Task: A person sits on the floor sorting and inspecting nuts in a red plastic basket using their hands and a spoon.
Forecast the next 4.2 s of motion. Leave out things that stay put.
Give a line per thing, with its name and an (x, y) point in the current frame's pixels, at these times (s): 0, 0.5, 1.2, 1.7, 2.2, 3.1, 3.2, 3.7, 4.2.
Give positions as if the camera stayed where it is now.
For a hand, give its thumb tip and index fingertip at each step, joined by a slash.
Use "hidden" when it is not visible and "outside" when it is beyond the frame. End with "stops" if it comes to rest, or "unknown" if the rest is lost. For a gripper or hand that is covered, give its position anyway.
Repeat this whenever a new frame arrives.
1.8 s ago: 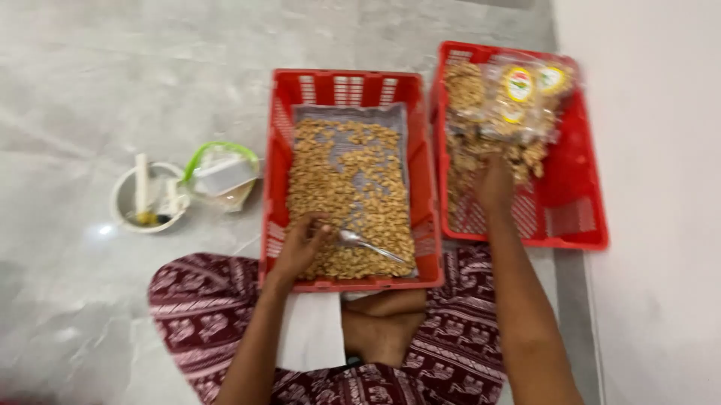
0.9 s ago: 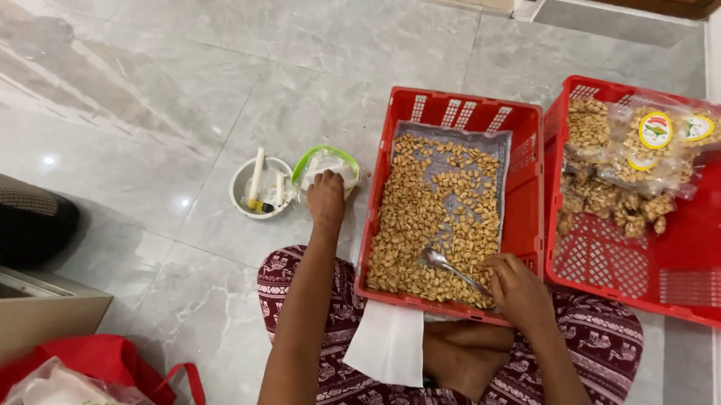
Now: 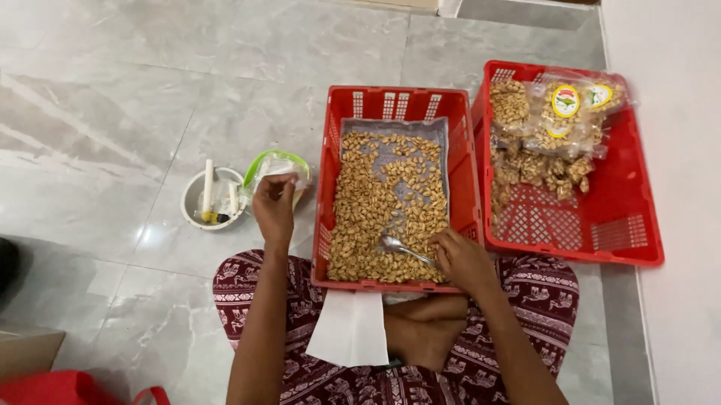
small clear plastic bag: (288, 183) (393, 225) (390, 227) (387, 233) (383, 236) (384, 235) (384, 234) (380, 234) (390, 230)
left hand: (296, 181)/(292, 178) (386, 233)/(378, 213) (382, 233)/(384, 214) (386, 238)/(390, 217) (382, 251)/(381, 231) (383, 246)/(389, 224) (384, 245)/(389, 225) (386, 242)/(389, 222) (383, 241)/(387, 220)
right hand: (439, 249)/(431, 245) (413, 227)/(406, 216) (396, 232)/(397, 226) (389, 236)/(388, 232) (383, 245)/(379, 233) (385, 239)/(381, 230) (386, 238)/(381, 230) (385, 239)/(379, 233) (407, 223)/(398, 217)

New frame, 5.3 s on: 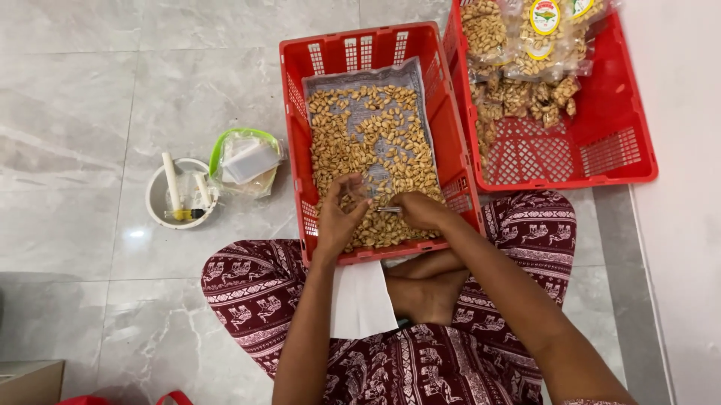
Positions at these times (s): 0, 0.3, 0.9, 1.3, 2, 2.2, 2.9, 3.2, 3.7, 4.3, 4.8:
metal spoon: (389, 209) (403, 197) (395, 174) (397, 174) (405, 204) (413, 180) (398, 170) (446, 165) (396, 182) stops
small clear plastic bag: (360, 196) (360, 194) (359, 198) (358, 197) (358, 196) (359, 197) (363, 198) (366, 198) (370, 200) (375, 205) (375, 206)
left hand: (372, 203)/(358, 176) (373, 205)/(361, 177) (371, 203)/(362, 179) (370, 202)/(364, 175) (371, 204)/(362, 176) (371, 204)/(363, 176) (376, 209)/(369, 185) (378, 207)/(369, 188) (384, 212)/(377, 189) (388, 216)/(383, 194) (389, 222)/(388, 197)
right hand: (399, 215)/(391, 210) (414, 205)/(402, 199) (416, 184)/(404, 175) (419, 186)/(410, 180) (426, 216)/(414, 214) (431, 198)/(420, 188) (423, 184)/(410, 176) (422, 179)/(423, 174) (389, 189)/(383, 185) (403, 183)/(398, 183) (400, 187)/(393, 188)

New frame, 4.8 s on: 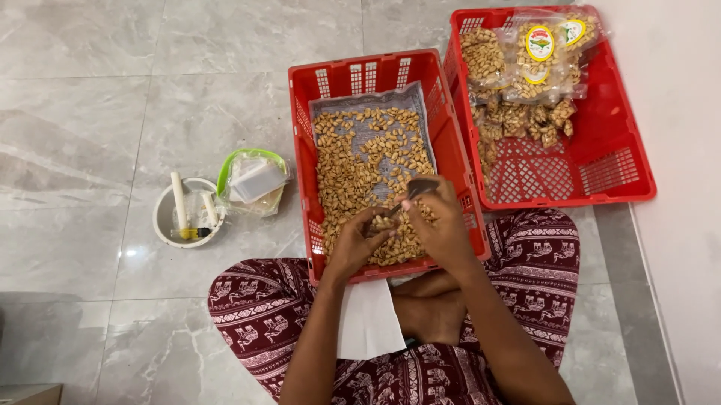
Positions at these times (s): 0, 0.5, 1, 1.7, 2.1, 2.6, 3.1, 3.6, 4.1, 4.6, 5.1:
metal spoon: (406, 199) (401, 200) (408, 214) (416, 232) (414, 194) (432, 179) (395, 197) (394, 201) (394, 202) (397, 200) (404, 200)
right hand: (406, 204)/(400, 206) (400, 205)/(394, 207) (428, 233)/(417, 230) (431, 241)/(421, 241) (430, 208)/(417, 196) (434, 190)/(428, 186) (396, 204)/(391, 203) (393, 207)/(391, 203) (391, 209)/(389, 206) (396, 207)/(397, 206) (406, 206)/(405, 205)

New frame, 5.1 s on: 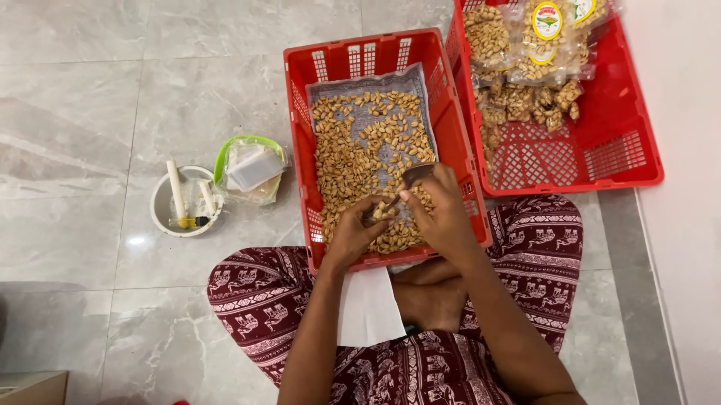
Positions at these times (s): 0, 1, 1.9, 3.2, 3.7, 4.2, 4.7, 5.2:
metal spoon: (404, 187) (462, 161) (451, 234) stops
small clear plastic bag: (383, 211) (376, 203) (372, 207) (392, 198) stops
left hand: (392, 228)/(390, 201) (392, 218)/(382, 188) (378, 202)/(381, 197) (390, 215)/(381, 198) (384, 215)/(378, 203) (383, 212)/(379, 202) (383, 212)/(380, 201) (382, 213)/(385, 191)
right hand: (406, 193)/(405, 193) (445, 168)/(441, 170) (376, 218)/(375, 217) (391, 204)/(395, 192) (391, 209)/(391, 198) stops

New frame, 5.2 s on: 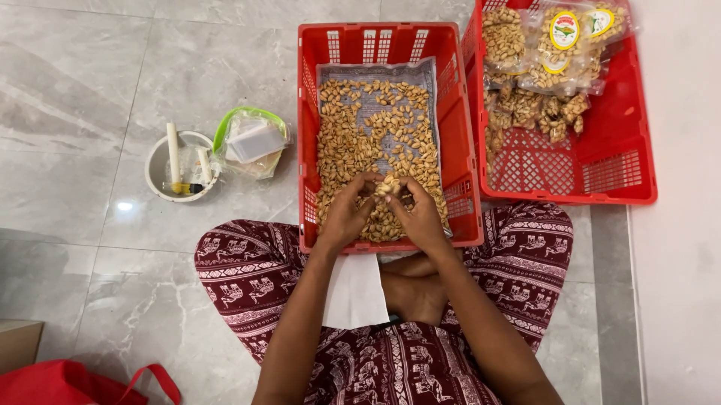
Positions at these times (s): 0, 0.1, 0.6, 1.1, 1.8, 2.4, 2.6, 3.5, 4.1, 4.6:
small clear plastic bag: (388, 187) (389, 186) (384, 190) (382, 194) stops
left hand: (379, 199)/(385, 177) (379, 202)/(383, 179) (382, 194)/(380, 180) (382, 196)/(378, 192) (383, 194)/(382, 199) (384, 196)/(382, 197) (380, 192)/(381, 195) (377, 192)/(373, 192) (385, 195)/(379, 195) (384, 195)/(381, 188)
right hand: (388, 194)/(392, 189) (388, 193)/(391, 188) (386, 196)/(389, 189) (384, 194)/(384, 189) (388, 193)/(386, 193) (388, 192)/(389, 176) (390, 191)/(390, 176) (381, 198)/(382, 194) (386, 196)/(386, 198) (382, 200)/(373, 197)

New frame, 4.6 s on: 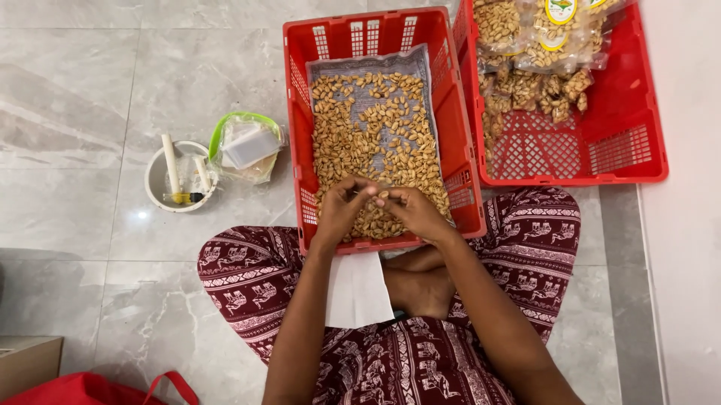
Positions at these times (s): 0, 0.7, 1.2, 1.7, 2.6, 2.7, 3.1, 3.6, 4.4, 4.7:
left hand: (379, 192)/(375, 186) (375, 189)/(375, 188) (372, 187)/(373, 186) (373, 189)/(372, 187) (381, 194)/(374, 194) (385, 198)/(377, 197) (383, 195)/(377, 195) (381, 191)/(376, 192) (366, 180)/(361, 181) (367, 180)/(359, 187)
right hand: (377, 198)/(369, 195) (382, 189)/(374, 192) (374, 199)/(370, 195) (369, 207)/(372, 208) (380, 192)/(378, 181) (381, 195)/(383, 176) (383, 195)/(389, 179) (379, 198)/(383, 194) (372, 208)/(378, 171) (370, 212)/(370, 172)

